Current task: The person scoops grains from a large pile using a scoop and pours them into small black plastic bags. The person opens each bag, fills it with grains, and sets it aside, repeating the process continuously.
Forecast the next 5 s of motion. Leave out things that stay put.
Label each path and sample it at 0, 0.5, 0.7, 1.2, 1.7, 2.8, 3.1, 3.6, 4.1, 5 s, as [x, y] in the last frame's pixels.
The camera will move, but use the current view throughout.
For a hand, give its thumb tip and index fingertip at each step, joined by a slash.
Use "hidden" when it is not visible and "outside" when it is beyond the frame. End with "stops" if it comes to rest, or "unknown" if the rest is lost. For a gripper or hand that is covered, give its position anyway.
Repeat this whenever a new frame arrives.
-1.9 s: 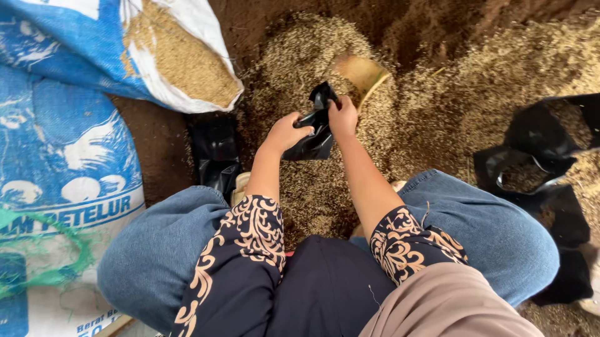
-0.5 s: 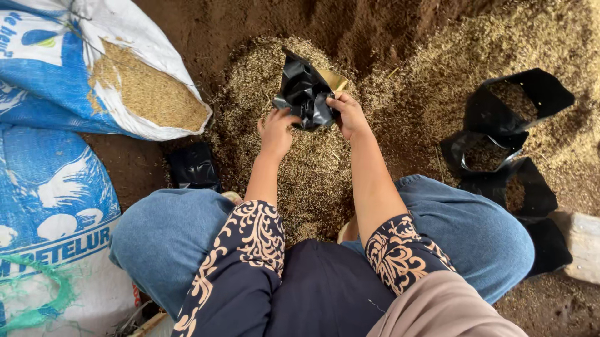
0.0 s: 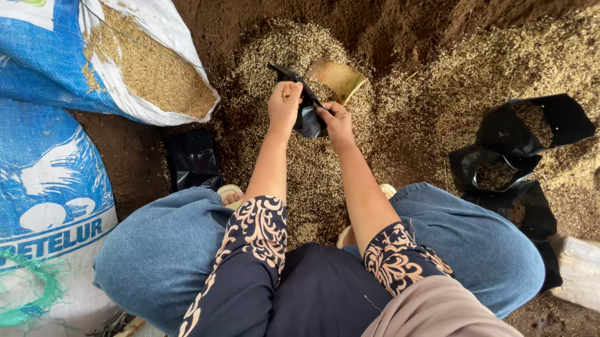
black plastic bag: [307, 108] [289, 89] [286, 94] [287, 97] [302, 111] [295, 99] [300, 95] [292, 83] [318, 77] [294, 98]
left hand: [302, 87]/[301, 88] [309, 117]/[309, 97] [308, 122]/[307, 93] [309, 128]/[309, 95] [309, 110]/[310, 105] [309, 113]/[290, 103] [294, 107]/[290, 108] [298, 110]/[291, 115] [297, 108]/[293, 112] [280, 104]/[278, 100]
right hand: [318, 110]/[317, 109] [316, 95]/[319, 91] [310, 105]/[318, 101] [315, 102]/[313, 104] [318, 98]/[317, 101] [325, 99]/[319, 102] [327, 97]/[325, 105] [310, 116]/[315, 112] [321, 109]/[326, 105] [328, 87]/[315, 90]

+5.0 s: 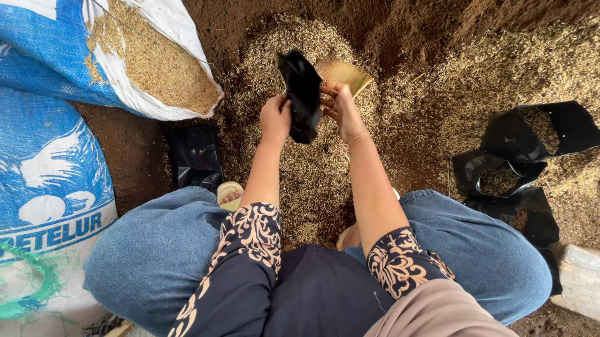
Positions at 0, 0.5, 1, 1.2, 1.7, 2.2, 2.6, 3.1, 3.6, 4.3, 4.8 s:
black plastic bag: [301, 95] [324, 97] [311, 113] [315, 119] [301, 120] [298, 119] [290, 113] [288, 123] [287, 121] [290, 131] [290, 131]
yellowish plastic scoop: [344, 78] [344, 78] [344, 78] [344, 78] [344, 78] [344, 78] [344, 78] [344, 78] [344, 78] [336, 85] [367, 87]
left hand: [287, 101]/[285, 97] [325, 101]/[292, 87] [268, 112]/[267, 111] [292, 129]/[280, 92] [276, 113]/[276, 104] [281, 113]/[275, 110] [266, 115]/[260, 112] [268, 129]/[264, 119] [261, 120]/[262, 118] [274, 98]/[258, 93] [274, 84]/[253, 80]
right hand: [337, 86]/[323, 88] [333, 106]/[337, 99] [349, 117]/[350, 108] [346, 115]/[347, 105] [327, 127]/[337, 110] [316, 104]/[315, 106] [314, 113]/[324, 101] [311, 118]/[320, 103] [278, 145]/[276, 123] [348, 85]/[354, 80] [383, 105]/[397, 77]

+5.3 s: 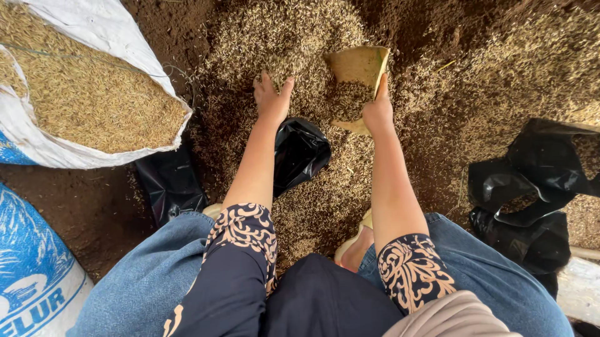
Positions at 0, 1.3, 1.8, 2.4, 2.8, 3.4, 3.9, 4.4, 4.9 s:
black plastic bag: [299, 154] [292, 135] [300, 147] [288, 154] [295, 153] [304, 143] [304, 143] [304, 143] [307, 152]
yellowish plastic scoop: [357, 87] [361, 94] [336, 111] [306, 98] [389, 88] [368, 92] [352, 81] [353, 79] [380, 80]
left hand: [292, 75]/[262, 70] [277, 118]/[267, 112] [290, 119]/[280, 106] [269, 117]/[259, 98] [277, 115]/[263, 109] [267, 96]/[245, 86] [281, 78]/[265, 67] [323, 75]/[324, 70] [306, 103]/[291, 103]
right hand: [369, 109]/[386, 72] [381, 94]/[384, 100] [349, 107]/[369, 95] [303, 112]/[334, 71] [396, 89]/[435, 73] [374, 96]/[402, 87] [362, 79]/[378, 65] [358, 80]/[369, 71] [396, 79]/[405, 77]

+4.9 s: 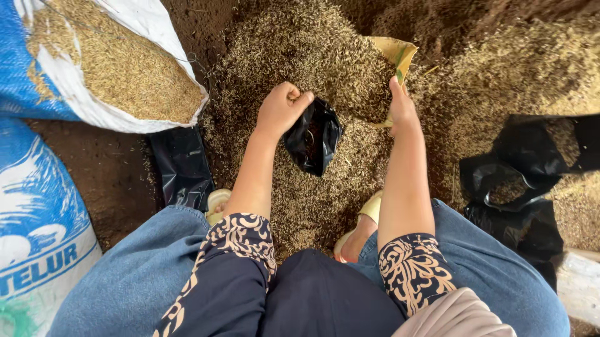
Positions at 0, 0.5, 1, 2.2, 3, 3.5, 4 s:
black plastic bag: [313, 137] [317, 138] [308, 136] [297, 119] [297, 125] [303, 126] [307, 126]
yellowish plastic scoop: [380, 80] [361, 135] [343, 105] [376, 101] stops
left hand: [312, 98]/[297, 98] [310, 139]/[302, 128] [312, 124]/[307, 129] [270, 110]/[269, 115] [274, 117]/[269, 119] [274, 110]/[254, 109] [280, 106]/[282, 122]
right hand: [394, 78]/[403, 78] [383, 132]/[389, 128] [342, 108]/[372, 104] [323, 100]/[328, 106] [329, 126]/[340, 97] [330, 109]/[350, 85] [337, 86]/[342, 83]

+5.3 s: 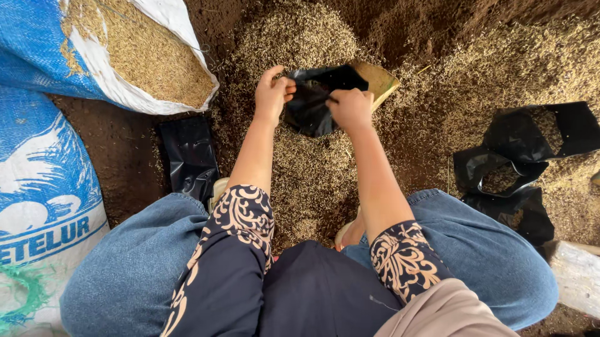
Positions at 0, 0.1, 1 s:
black plastic bag: [317, 98] [320, 92] [333, 92]
left hand: [282, 84]/[283, 75] [283, 101]/[278, 89] [303, 112]/[295, 109]
right hand: [326, 102]/[331, 102] [332, 91]/[338, 90] [317, 125]/[319, 136]

